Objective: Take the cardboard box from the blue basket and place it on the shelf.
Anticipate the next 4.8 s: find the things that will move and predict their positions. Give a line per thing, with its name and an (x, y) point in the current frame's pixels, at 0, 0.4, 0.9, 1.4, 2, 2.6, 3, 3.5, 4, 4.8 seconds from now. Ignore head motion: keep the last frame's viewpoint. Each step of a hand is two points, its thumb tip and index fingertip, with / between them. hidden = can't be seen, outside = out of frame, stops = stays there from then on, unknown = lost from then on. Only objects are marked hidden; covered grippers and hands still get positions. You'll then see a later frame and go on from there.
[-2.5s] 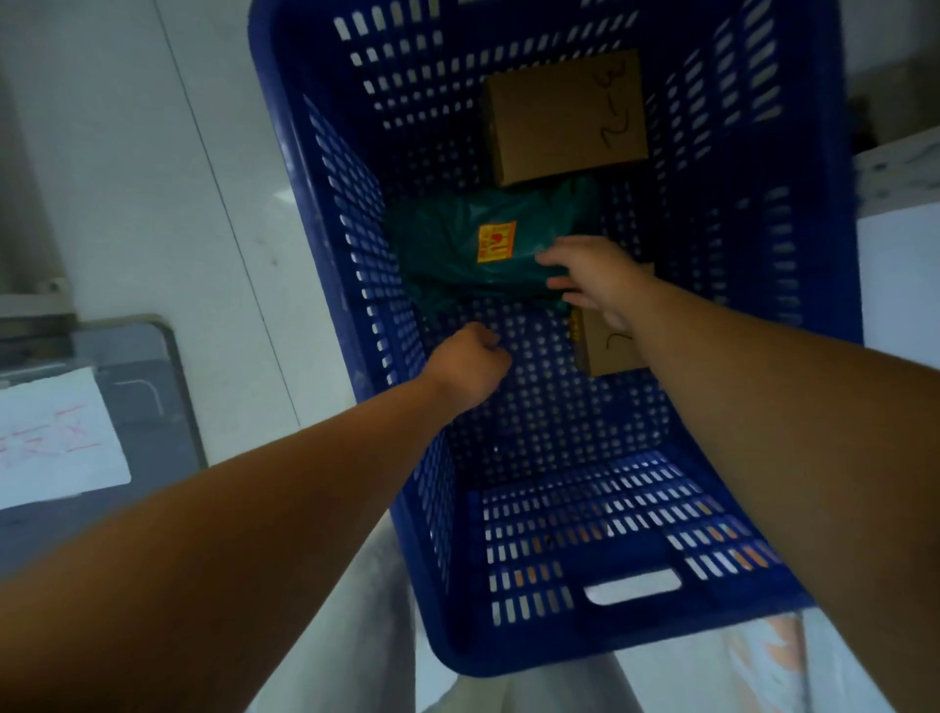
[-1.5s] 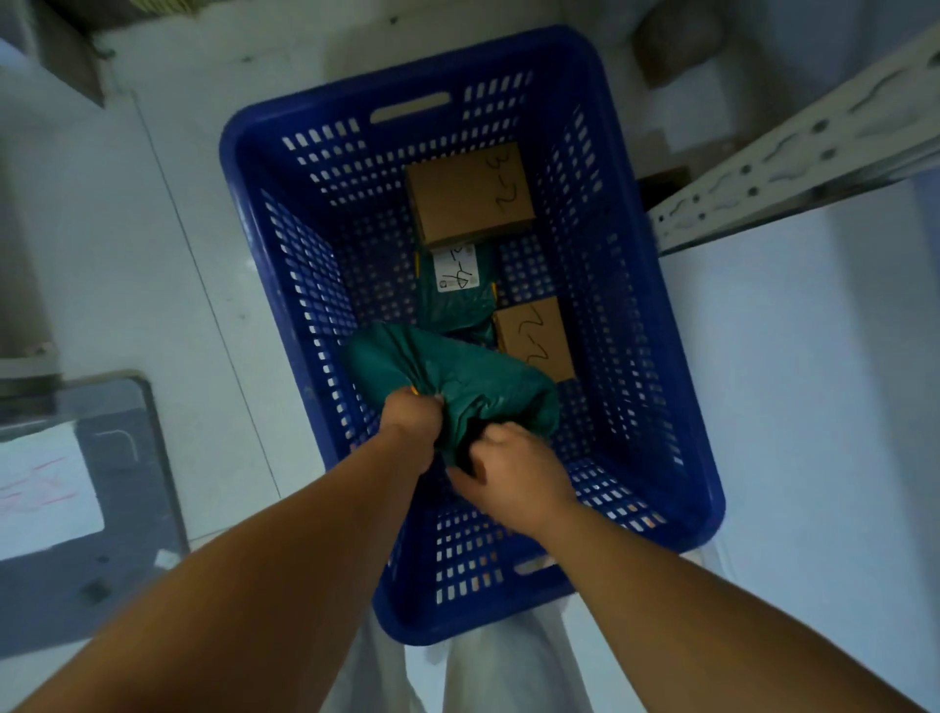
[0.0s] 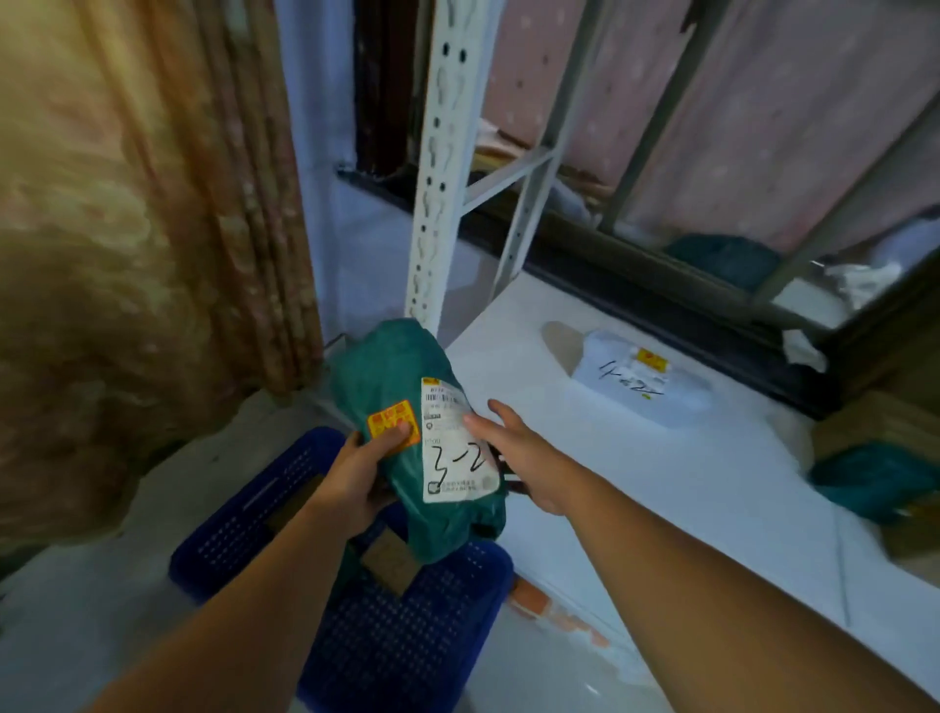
large teal plastic package marked 3-2: (420, 438) (614, 507) outside outside hidden hidden outside outside outside outside
left hand: (411, 431)/(406, 421) (610, 487)/(591, 455) outside outside unknown
right hand: (458, 417)/(484, 400) (650, 477)/(690, 449) outside outside unknown

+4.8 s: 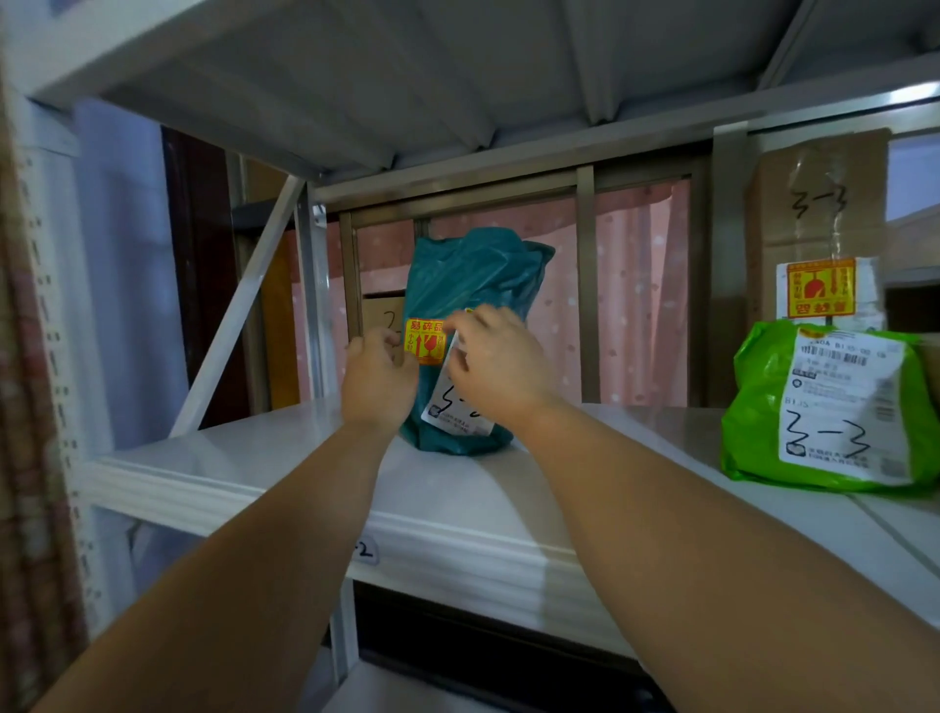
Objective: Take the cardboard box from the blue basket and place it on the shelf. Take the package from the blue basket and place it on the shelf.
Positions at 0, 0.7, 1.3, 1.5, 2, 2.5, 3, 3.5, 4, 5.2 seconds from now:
left hand: (409, 352)/(399, 337) (64, 458)/(64, 442) outside outside outside outside outside outside outside outside
right hand: (452, 340)/(447, 319) (126, 481)/(106, 457) outside outside outside outside outside outside outside outside

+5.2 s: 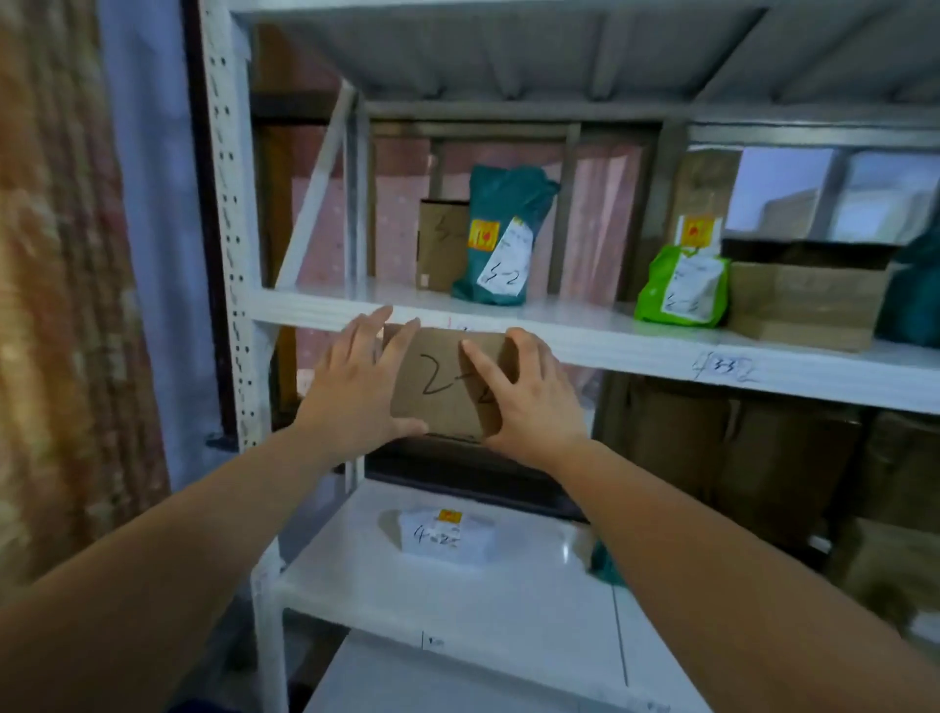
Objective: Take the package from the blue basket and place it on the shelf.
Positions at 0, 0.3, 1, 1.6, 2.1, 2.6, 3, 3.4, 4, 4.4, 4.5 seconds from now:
small cardboard box marked 2-2: (448, 384) (634, 267) (810, 93) outside outside outside outside outside outside outside outside
left hand: (435, 424)/(413, 310) (577, 324)/(600, 191) (680, 190)/(757, 33) outside outside outside outside outside outside outside (389, 13)/(380, 11)
right hand: (473, 430)/(468, 333) (634, 334)/(633, 218) (757, 177)/(786, 26) outside outside outside outside outside outside outside outside

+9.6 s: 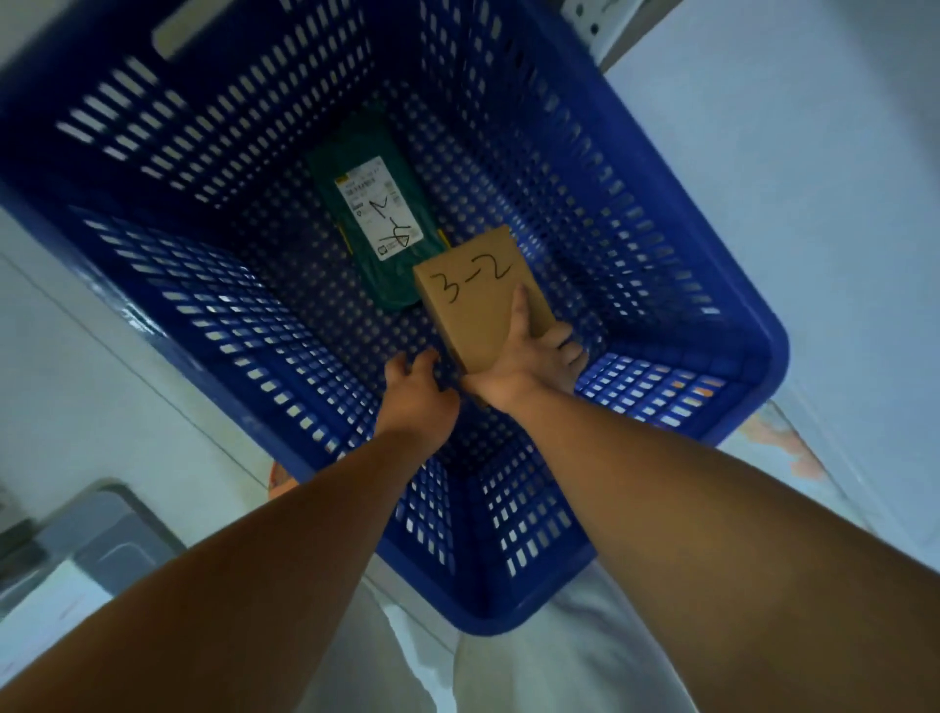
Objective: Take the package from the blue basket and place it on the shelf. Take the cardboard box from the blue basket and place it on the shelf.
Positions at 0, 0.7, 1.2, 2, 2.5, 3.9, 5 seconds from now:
left hand: (447, 383)/(429, 347) outside/(935, 316) unknown

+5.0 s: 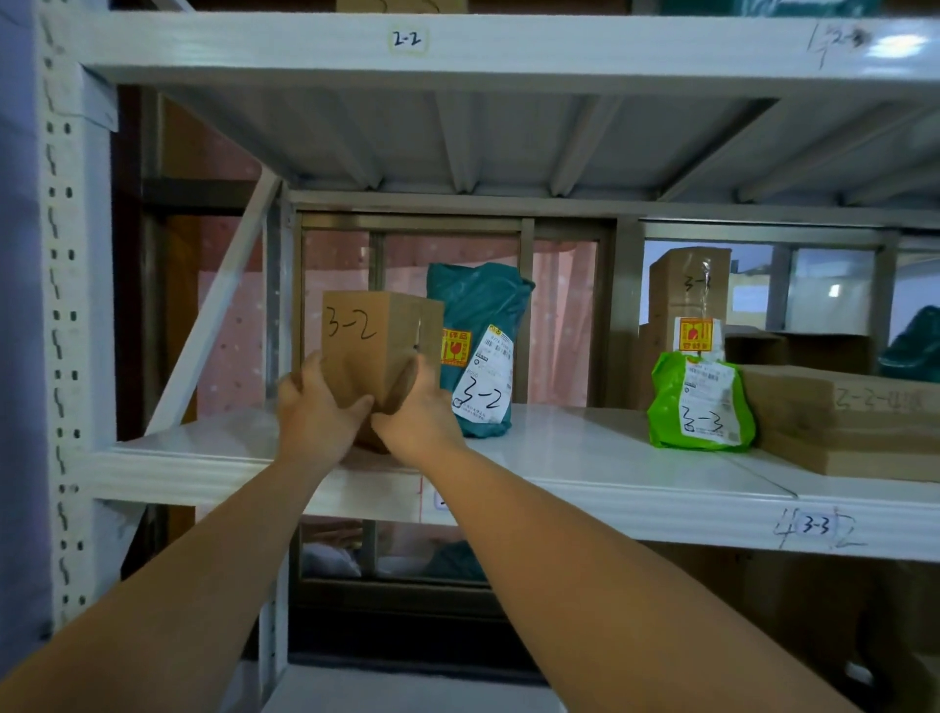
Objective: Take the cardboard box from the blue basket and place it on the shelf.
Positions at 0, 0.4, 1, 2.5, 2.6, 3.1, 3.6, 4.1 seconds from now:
cardboard box marked 3-2: (382, 356) (362, 358) (366, 359) (362, 361) (366, 362) (370, 359) (379, 356) (379, 356)
left hand: (370, 397)/(316, 348) (375, 399)/(334, 370) (357, 429)/(384, 385) (327, 353)/(315, 376) (328, 357)/(318, 379) (355, 399)/(320, 383) (310, 380)/(304, 375) (197, 614)/(184, 609)
right hand: (371, 415)/(411, 350) (370, 415)/(402, 369) (399, 415)/(402, 401) (378, 427)/(418, 368) (392, 419)/(420, 373) (392, 420)/(417, 378) (368, 421)/(367, 411) (226, 604)/(221, 589)

